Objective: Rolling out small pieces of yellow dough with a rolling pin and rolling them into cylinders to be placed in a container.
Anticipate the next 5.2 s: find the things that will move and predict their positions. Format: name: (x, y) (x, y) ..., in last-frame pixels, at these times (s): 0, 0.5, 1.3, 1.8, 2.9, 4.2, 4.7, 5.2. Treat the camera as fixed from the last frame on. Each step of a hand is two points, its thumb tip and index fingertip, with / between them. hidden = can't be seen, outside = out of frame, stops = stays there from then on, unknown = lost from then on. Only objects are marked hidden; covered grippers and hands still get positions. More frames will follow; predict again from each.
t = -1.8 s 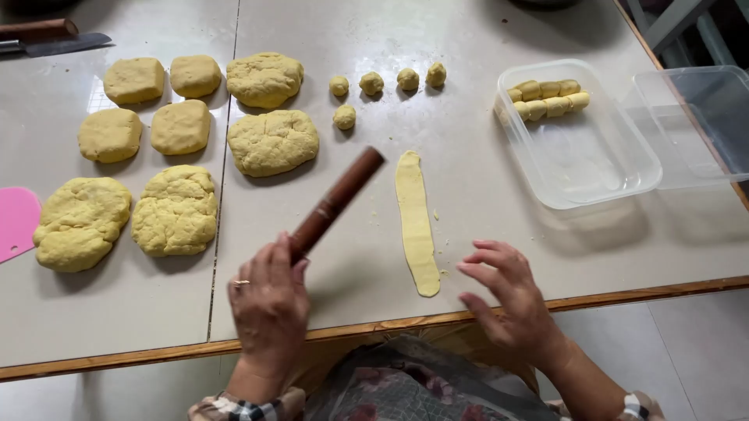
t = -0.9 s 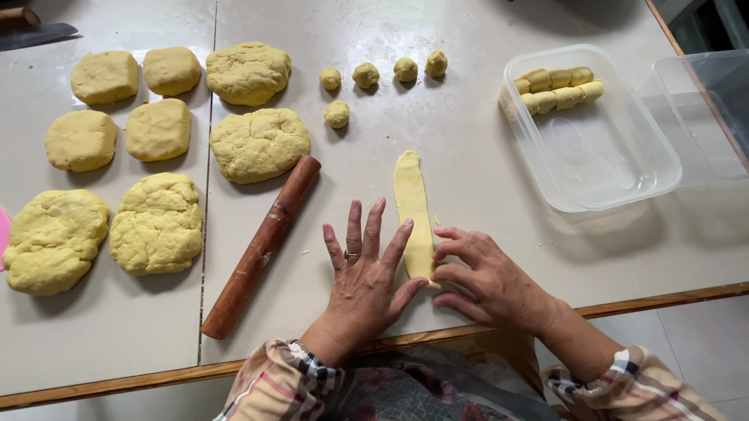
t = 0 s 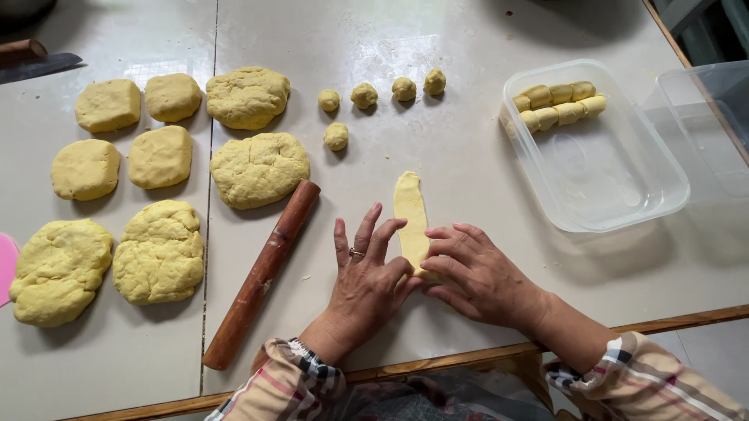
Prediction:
wooden rolling pin: (262, 274) (262, 274) (262, 274) (262, 274) (262, 274) (269, 259) (285, 253) (393, 242)
yellow dough piece: (412, 232) (410, 215) (407, 200) (408, 185) (490, 143) (536, 140) stops
yellow dough piece: (434, 82) (434, 82) (434, 82) (434, 82) (434, 82) (427, 91) (417, 228) (420, 221)
left hand: (427, 280)/(406, 274) (426, 260)/(408, 250) (416, 230)/(400, 215) (411, 203)/(396, 189) (383, 177)/(368, 138) (273, 269)/(231, 236) (277, 296)/(252, 274) (383, 274)/(369, 248)
right hand: (424, 293)/(416, 267) (424, 268)/(418, 249) (417, 225)/(415, 205) (409, 209)/(408, 174) (489, 169)/(489, 123) (427, 94)/(429, 88) (418, 228)/(422, 182) (445, 235)/(438, 188)

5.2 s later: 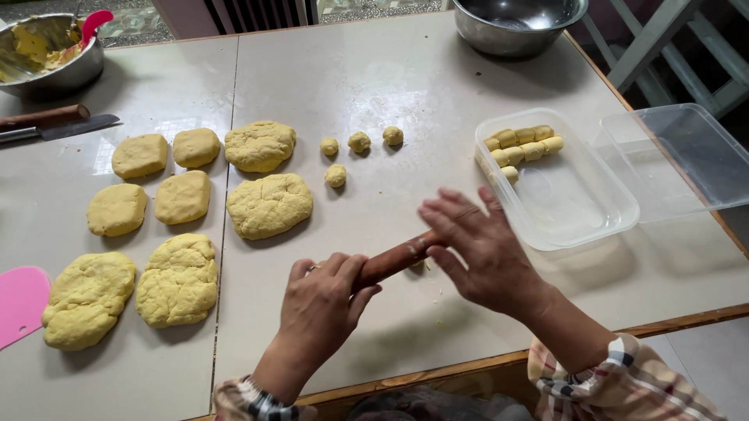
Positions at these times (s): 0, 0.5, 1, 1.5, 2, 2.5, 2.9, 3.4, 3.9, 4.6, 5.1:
wooden rolling pin: (386, 263) (404, 247) (399, 228) (392, 206) (389, 198) (400, 206) (401, 204) (406, 212) (407, 211) (407, 205) (404, 219)
left hand: (378, 290)/(365, 267) (401, 256)/(382, 231) (386, 214)/(371, 189) (372, 177)/(359, 146) (351, 140)/(343, 124) (408, 233)/(400, 195) (401, 257)/(401, 212) (426, 253)/(427, 205) (415, 259)/(419, 215) (396, 267)/(394, 223) (385, 246)/(370, 207)
right hand: (429, 250)/(420, 210) (423, 247)/(420, 224) (407, 211)/(408, 189) (398, 178)/(402, 145) (411, 185)/(412, 178) (417, 196)/(413, 191) (409, 188)/(408, 188) (413, 186)/(420, 196) (418, 183)/(428, 203) (414, 193)/(418, 201) (433, 238)/(417, 207)

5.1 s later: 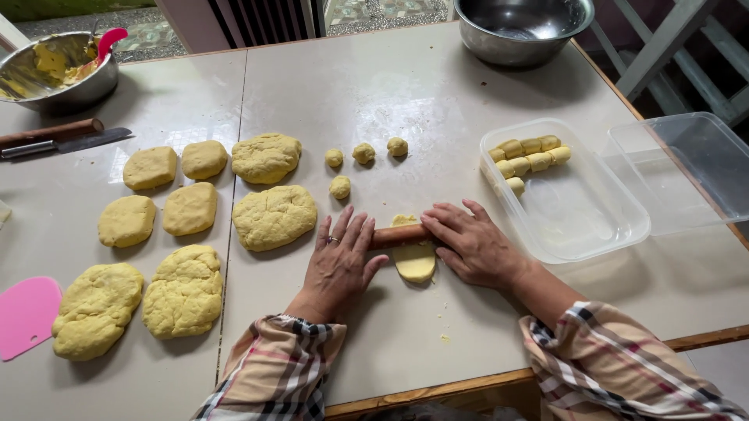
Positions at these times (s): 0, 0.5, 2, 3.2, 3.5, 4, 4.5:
wooden rolling pin: (405, 234) (403, 237) (417, 286) (416, 265) (423, 279) (431, 318) (434, 333)
left hand: (388, 258)/(373, 219) (368, 256)/(371, 226) (393, 251)/(376, 223) (399, 242)/(378, 224) (406, 268)/(383, 238) (425, 372)/(396, 313) (407, 316)/(388, 287)
right hand: (436, 250)/(420, 219) (436, 241)/(420, 223) (411, 254)/(407, 226) (411, 236)/(408, 220) (419, 263)/(416, 230) (442, 362)/(437, 311) (435, 327)/(428, 289)

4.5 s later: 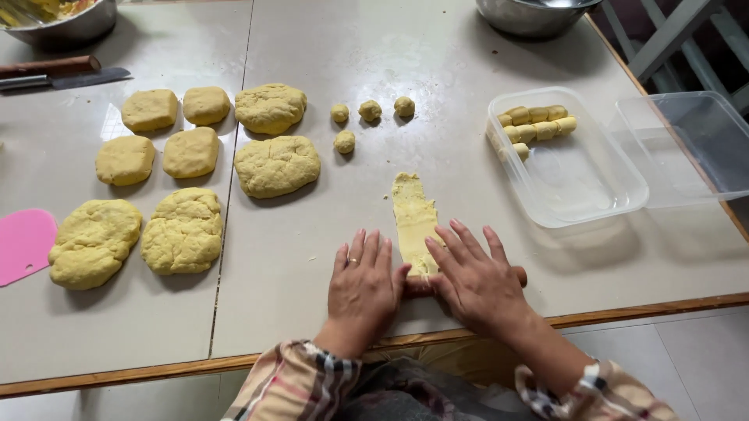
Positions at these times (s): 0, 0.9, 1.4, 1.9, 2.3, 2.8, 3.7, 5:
wooden rolling pin: (431, 283) (411, 210) (410, 190) (405, 166) (404, 159) (411, 152) (406, 151) (404, 160)
left hand: (406, 265)/(388, 239) (407, 215)/(377, 185) (390, 159)/(374, 130) (396, 142)/(377, 120) (386, 145)/(381, 127) (386, 161)/(393, 130) (395, 165)/(426, 137) (389, 183)/(429, 156)
right hand: (433, 276)/(428, 241) (408, 204)/(411, 175) (402, 201)/(402, 165) (406, 161)/(406, 138) (428, 170)/(412, 148) (441, 161)/(423, 140) (437, 169)/(419, 161) (432, 175)/(425, 167)

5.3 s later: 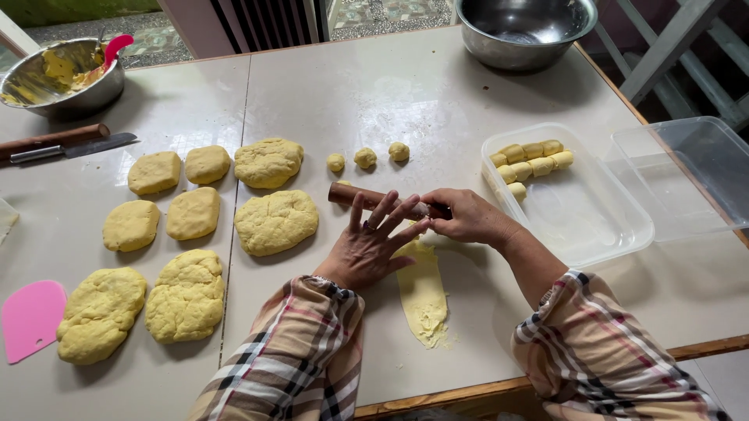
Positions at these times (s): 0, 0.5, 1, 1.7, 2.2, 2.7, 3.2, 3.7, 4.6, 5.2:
wooden rolling pin: (404, 206) (436, 197) (438, 203) (436, 209) (437, 209) (423, 274) (410, 254) (421, 244) (410, 230) (417, 233)
left hand: (416, 259)/(430, 220) (412, 245)/(410, 232) (423, 246)/(409, 234) (420, 255)/(419, 233) (426, 278)/(421, 229) (398, 276)/(386, 237) (385, 229)/(370, 202) (390, 219)/(375, 184) (400, 226)/(379, 225) (398, 214)/(383, 220)
right hand: (429, 220)/(420, 206) (455, 218)/(447, 193) (458, 224)/(451, 198) (456, 230)/(448, 204) (455, 227)/(447, 201) (457, 277)/(443, 259) (420, 236)/(420, 211) (415, 254)/(409, 213) (432, 253)/(412, 214) (438, 247)/(414, 248)

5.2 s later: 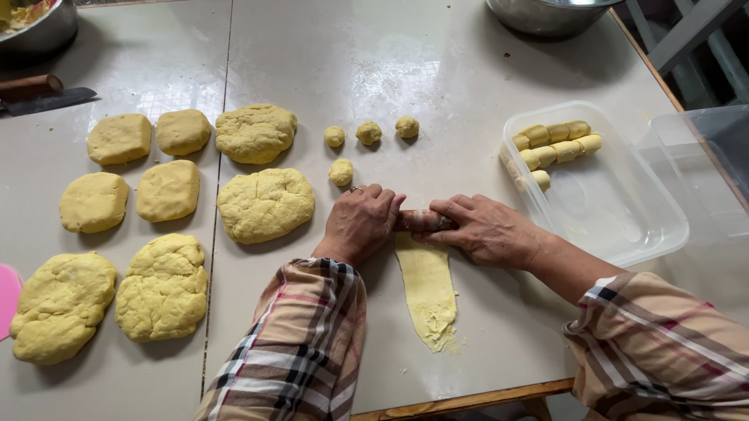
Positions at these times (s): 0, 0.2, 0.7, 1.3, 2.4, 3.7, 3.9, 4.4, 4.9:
wooden rolling pin: (424, 221) (420, 217) (423, 210) (417, 201) (438, 257) (436, 197) (446, 198) (449, 223) (456, 293)
left hand: (404, 199)/(386, 204) (402, 193)/(385, 201) (401, 175)/(382, 193) (382, 177)/(370, 198) (395, 281)/(396, 252) (394, 178)/(372, 149) (380, 182)/(360, 144) (365, 246)/(347, 191) (427, 305)/(409, 261)
right hand: (447, 238)/(420, 237) (447, 240)/(422, 238) (448, 234)/(426, 226) (430, 229)/(430, 215) (486, 257)/(469, 223) (422, 197)/(424, 167) (432, 187)/(431, 184) (455, 243)/(454, 212) (467, 325)/(452, 284)

